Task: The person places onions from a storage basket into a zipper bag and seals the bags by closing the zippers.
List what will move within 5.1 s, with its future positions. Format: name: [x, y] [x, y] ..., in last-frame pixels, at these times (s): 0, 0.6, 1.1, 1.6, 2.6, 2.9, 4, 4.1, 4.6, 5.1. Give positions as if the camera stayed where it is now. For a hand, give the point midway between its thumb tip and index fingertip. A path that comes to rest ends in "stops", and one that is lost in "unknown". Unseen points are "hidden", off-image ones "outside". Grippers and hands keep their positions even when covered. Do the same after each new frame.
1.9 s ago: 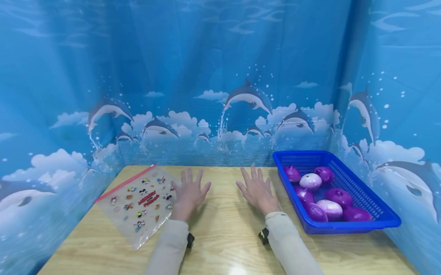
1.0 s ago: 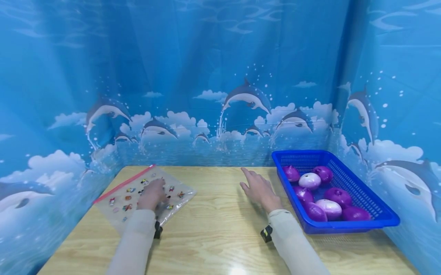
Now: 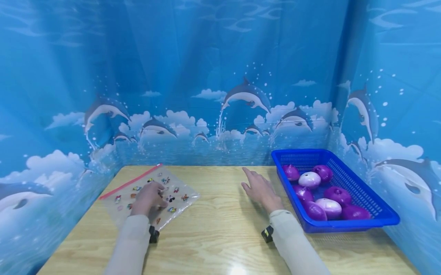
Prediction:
clear cartoon-print bag with red zipper: [147, 202] [152, 203] [155, 201] [157, 200] [166, 198] [175, 198] [201, 207] stops
left hand: [164, 198] [164, 199] [167, 198] [168, 199] [174, 192] [180, 193] [196, 209] [198, 207] [192, 209] [193, 207]

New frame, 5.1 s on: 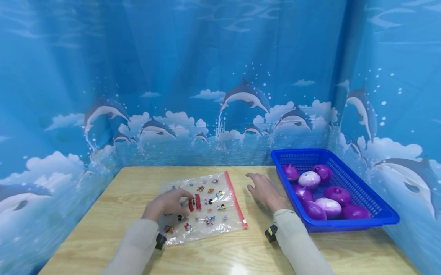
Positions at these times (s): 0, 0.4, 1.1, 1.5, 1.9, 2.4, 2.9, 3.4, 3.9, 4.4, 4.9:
clear cartoon-print bag with red zipper: [201, 207] [200, 206] [201, 204] [197, 200] [196, 197] [197, 195] [197, 195] [202, 199] [190, 201] stops
left hand: [193, 208] [213, 207] [209, 212] [203, 203] [201, 200] [202, 198] [202, 198] [206, 194] [219, 178] stops
right hand: [246, 180] [244, 181] [244, 181] [241, 182] [234, 181] [230, 185] [231, 187] [231, 188] [226, 188] stops

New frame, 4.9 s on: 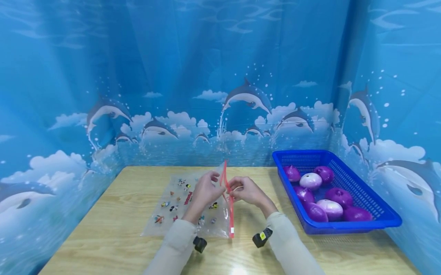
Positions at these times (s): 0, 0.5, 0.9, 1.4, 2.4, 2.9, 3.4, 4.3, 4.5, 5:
clear cartoon-print bag with red zipper: [192, 202] [191, 203] [194, 205] [201, 198] [198, 197] [192, 192] [193, 181] [199, 193] [199, 194] [197, 199]
left hand: [222, 182] [215, 184] [218, 186] [210, 184] [208, 178] [212, 172] [202, 160] [207, 169] [207, 170] [205, 175]

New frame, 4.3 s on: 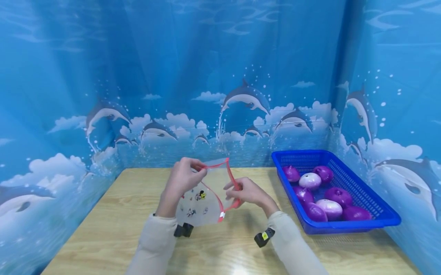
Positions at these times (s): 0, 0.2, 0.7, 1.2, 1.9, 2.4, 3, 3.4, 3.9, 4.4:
clear cartoon-print bag with red zipper: [198, 194] [198, 195] [196, 200] [198, 201] [200, 203] stops
left hand: [206, 170] [206, 171] [205, 176] [206, 177] [208, 183] stops
right hand: [225, 192] [225, 191] [229, 188] [232, 187] [233, 188] [233, 188] [234, 190] stops

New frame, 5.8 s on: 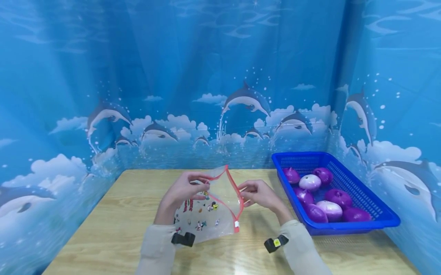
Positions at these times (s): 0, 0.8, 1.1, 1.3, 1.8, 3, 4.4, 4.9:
right hand: [238, 193] [245, 181] [255, 173] [261, 172] [277, 173] [303, 191] [300, 195] [303, 191]

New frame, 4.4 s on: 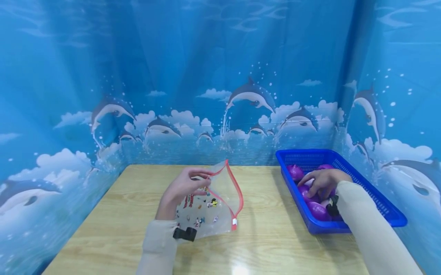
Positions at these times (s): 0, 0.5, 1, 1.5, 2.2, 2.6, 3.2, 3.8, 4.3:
purple onion: [309, 193] [311, 192] [310, 186] [309, 179] [290, 174] [274, 175] [258, 177] [242, 180] [238, 183]
right hand: [304, 193] [308, 190] [307, 182] [305, 174] [286, 171] [270, 172] [254, 173] [238, 177] [233, 180]

